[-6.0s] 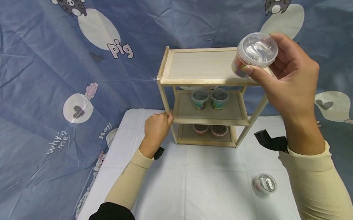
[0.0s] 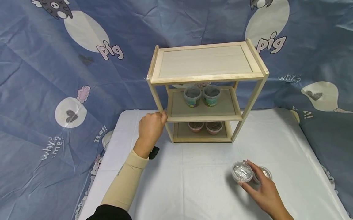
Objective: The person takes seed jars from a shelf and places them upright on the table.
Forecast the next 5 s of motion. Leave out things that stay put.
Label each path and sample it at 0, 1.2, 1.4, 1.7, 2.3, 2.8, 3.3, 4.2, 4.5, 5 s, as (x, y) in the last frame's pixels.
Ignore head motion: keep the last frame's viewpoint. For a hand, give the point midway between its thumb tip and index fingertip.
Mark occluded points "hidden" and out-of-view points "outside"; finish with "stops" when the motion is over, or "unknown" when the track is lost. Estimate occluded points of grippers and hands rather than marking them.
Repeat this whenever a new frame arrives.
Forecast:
right hand: (238, 171) (236, 175) (235, 175) (235, 174) (239, 177) (239, 177) (240, 174) (245, 163) (245, 162) (245, 156)

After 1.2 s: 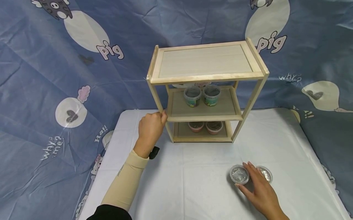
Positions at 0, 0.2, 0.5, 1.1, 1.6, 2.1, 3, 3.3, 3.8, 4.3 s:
right hand: (236, 175) (236, 175) (235, 174) (239, 177) (239, 177) (240, 174) (245, 163) (245, 162) (245, 156) (240, 144)

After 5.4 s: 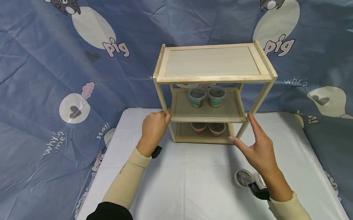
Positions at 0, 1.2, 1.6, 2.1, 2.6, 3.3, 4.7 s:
right hand: (237, 127) (225, 113) (221, 108) (220, 106) (219, 101) (216, 95) (213, 92)

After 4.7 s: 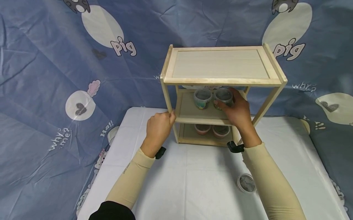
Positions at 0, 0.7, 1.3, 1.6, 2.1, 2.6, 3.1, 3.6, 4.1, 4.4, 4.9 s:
clear seed jar with green label: (223, 97) (227, 98) (229, 102) (230, 105) (232, 111) (230, 122) (230, 133) (231, 139) (230, 146) (228, 153) (227, 158)
right hand: (219, 94) (222, 94) (223, 100) (224, 103) (226, 111) (224, 120) (225, 130) (226, 137) (225, 145) (224, 152) (223, 157)

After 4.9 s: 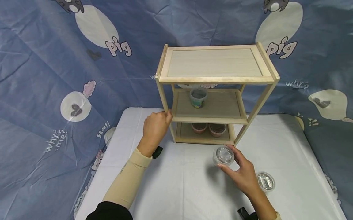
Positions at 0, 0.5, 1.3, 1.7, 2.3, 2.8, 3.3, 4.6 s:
clear seed jar with green label: (223, 156) (223, 161) (223, 168) (223, 169) (222, 171) (220, 173) (219, 174) (223, 176)
right hand: (219, 155) (217, 160) (218, 167) (218, 168) (216, 171) (216, 173) (215, 174) (218, 175)

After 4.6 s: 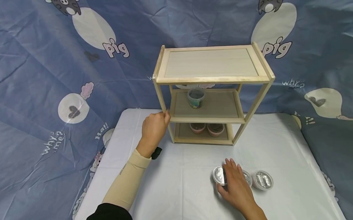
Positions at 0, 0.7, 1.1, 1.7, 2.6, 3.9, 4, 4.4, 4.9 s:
right hand: (217, 175) (219, 175) (218, 173) (222, 162) (229, 151) (227, 134) (227, 133) (226, 128) (223, 121)

